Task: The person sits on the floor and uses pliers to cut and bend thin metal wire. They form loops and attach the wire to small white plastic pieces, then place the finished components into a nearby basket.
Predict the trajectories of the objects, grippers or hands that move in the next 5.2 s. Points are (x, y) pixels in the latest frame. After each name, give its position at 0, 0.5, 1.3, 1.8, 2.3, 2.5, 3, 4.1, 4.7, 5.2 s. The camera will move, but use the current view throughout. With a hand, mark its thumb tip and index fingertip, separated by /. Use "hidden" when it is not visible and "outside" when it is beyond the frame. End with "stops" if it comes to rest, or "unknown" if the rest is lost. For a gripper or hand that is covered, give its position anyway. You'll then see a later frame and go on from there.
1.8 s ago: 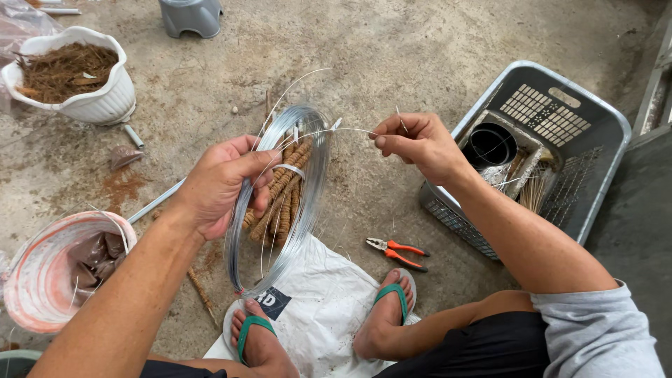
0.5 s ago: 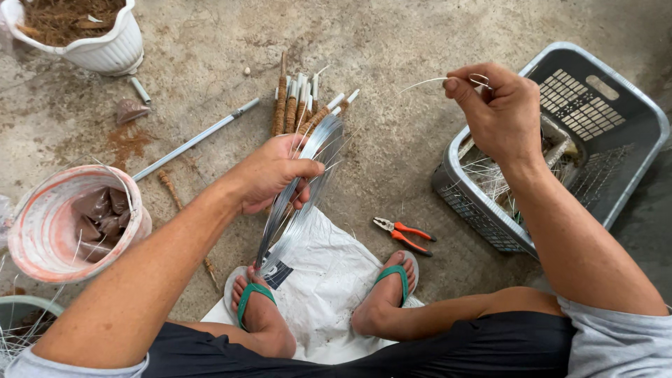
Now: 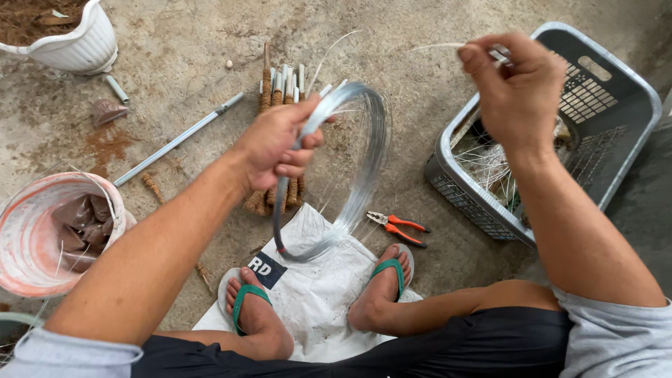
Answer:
coil of silver wire: (331, 172) (291, 182) stops
thin silver wire strand: (460, 45) (373, 111) (365, 98) (400, 112) (353, 43) (333, 58) (330, 76) (329, 104) (322, 94) (316, 102)
left hand: (311, 95)/(329, 124) (263, 132)/(256, 144) (324, 121)/(326, 133) (332, 131)/(335, 116) (305, 63)/(313, 68) (314, 73)/(328, 77) (325, 106)/(340, 90) (327, 128)/(332, 100) (320, 127)/(322, 94) (318, 126)/(319, 99)
right hand: (467, 51)/(467, 51) (359, 115)/(366, 114) (342, 119)/(349, 123) (379, 131)/(382, 141) (389, 61)/(370, 42) (345, 64)/(334, 41) (340, 68)/(327, 62) (337, 89)/(320, 91) (322, 106)/(318, 85) (322, 110)/(317, 91)

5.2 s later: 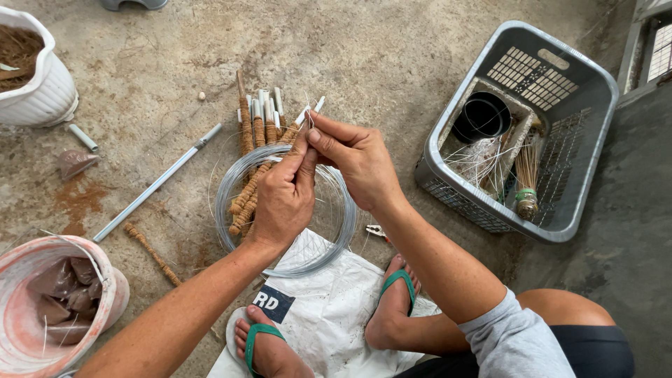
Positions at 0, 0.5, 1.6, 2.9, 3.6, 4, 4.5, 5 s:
thin silver wire strand: (309, 128) (308, 134) (308, 152) (314, 150) (325, 142) (326, 140) (314, 143) (310, 152)
left hand: (315, 152)/(311, 124) (313, 159)/(303, 120) (305, 175)/(301, 174) (309, 171)/(310, 177) (310, 166)/(316, 178) (311, 165)/(316, 179) (303, 158)/(312, 172) (304, 162)/(310, 177)
right hand: (316, 135)/(307, 116) (316, 138)/(311, 138) (311, 133)/(301, 132) (333, 116)/(317, 123) (347, 110)/(336, 115) (352, 106)/(339, 112) (329, 134)/(318, 116) (323, 136)/(316, 125)

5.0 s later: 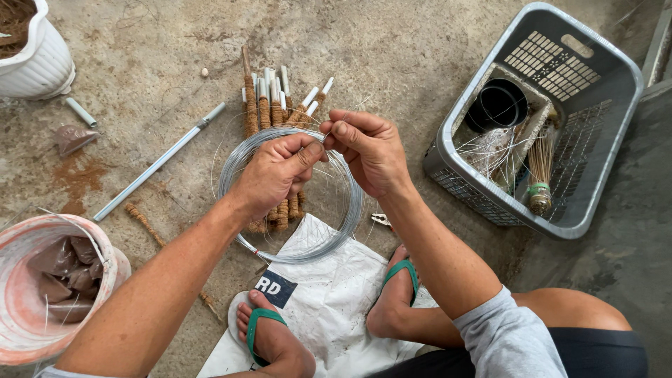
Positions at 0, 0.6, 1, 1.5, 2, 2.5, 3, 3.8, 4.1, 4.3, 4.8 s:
thin silver wire strand: (324, 136) (331, 123) (326, 105) (298, 108) (304, 107) (206, 140) (140, 131) (118, 150) (130, 148) (137, 155) (129, 170)
orange-handled pliers: (382, 219) (382, 219) (382, 219) (382, 219) (382, 219) (382, 219) (379, 222) (331, 265) (308, 285) (230, 255) (199, 248)
left hand: (317, 147)/(323, 163) (299, 150)/(307, 166) (257, 151)/(267, 165) (229, 163)/(239, 162) (224, 168)/(233, 163) (207, 156)/(216, 155) (154, 148)/(162, 148) (135, 160)/(146, 161) (145, 170)/(152, 164) (150, 174)/(157, 166) (140, 182)/(144, 175)
right hand: (340, 120)/(332, 108) (350, 90)/(344, 82) (360, 54)/(353, 49) (330, 52)/(324, 48) (333, 55)/(329, 51) (300, 140)/(304, 136) (368, 244)/(363, 180) (417, 231)/(415, 229) (319, 291)/(314, 292) (230, 265)/(224, 267) (200, 255)/(179, 247)

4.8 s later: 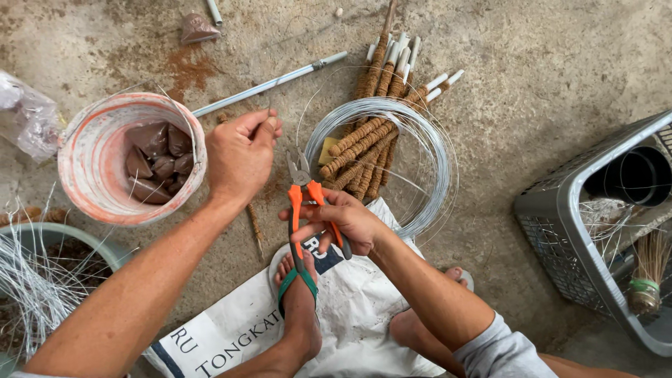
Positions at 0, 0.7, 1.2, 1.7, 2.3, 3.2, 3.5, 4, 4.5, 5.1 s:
thin silver wire strand: (272, 92) (312, 101) (316, 101) (314, 107) (335, 128) (282, 137) (279, 146) (262, 140) stops
left hand: (277, 110)/(281, 103) (297, 135)/(301, 127) (301, 140)/(305, 131) (304, 142)/(307, 131) (308, 152)/(312, 141) (291, 139)/(298, 134) (282, 136)/(290, 132) (278, 139)/(285, 137) (279, 142)/(287, 138) (280, 148)/(286, 144)
right hand: (301, 207)/(279, 188) (302, 192)/(284, 195) (300, 187)/(281, 193) (302, 191)/(274, 195) (294, 209)/(289, 213) (293, 201)/(275, 202) (292, 203)/(275, 203) (287, 204)/(273, 207) (288, 203)/(278, 210) (286, 221)/(285, 215)

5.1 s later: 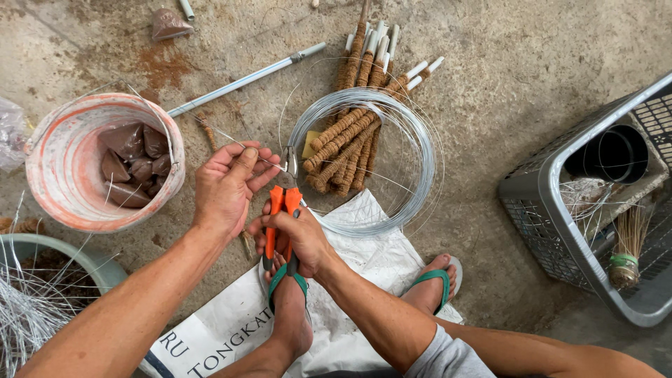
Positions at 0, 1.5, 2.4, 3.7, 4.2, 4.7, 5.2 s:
thin silver wire strand: (236, 141) (237, 144) (242, 141) (245, 127) (248, 128) (257, 138) (268, 140)
orange-handled pliers: (285, 205) (287, 207) (287, 204) (353, 268) stops
left hand: (255, 143)/(262, 139) (256, 144)/(264, 139) (264, 140)/(272, 136) (265, 126)/(276, 122) (266, 125)/(276, 120) stops
right hand: (268, 218)/(266, 212) (272, 205)/(265, 214) (272, 199)/(257, 203) (353, 281)/(359, 258) (289, 171)/(281, 152) (272, 156)/(269, 157) (270, 144)/(267, 144)

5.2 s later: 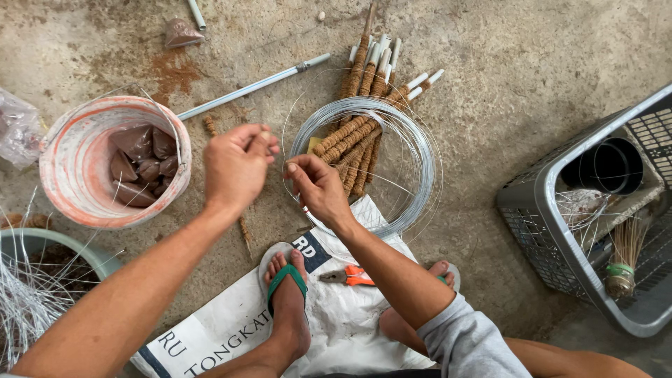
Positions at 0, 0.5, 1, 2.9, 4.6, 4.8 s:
coil of silver wire: (361, 168) (361, 168) (361, 168) outside hidden outside
thin silver wire strand: (271, 145) (325, 142) (556, 86) (534, 170) (407, 80) (407, 77)
left hand: (270, 128)/(276, 124) (318, 171)/(322, 176) (309, 192)/(281, 175) outside unknown
right hand: (273, 148)/(270, 149) (326, 133)/(322, 105) (503, 90)/(461, 114) (506, 106)/(546, 127) (472, 134)/(440, 132) (476, 162)/(442, 159)

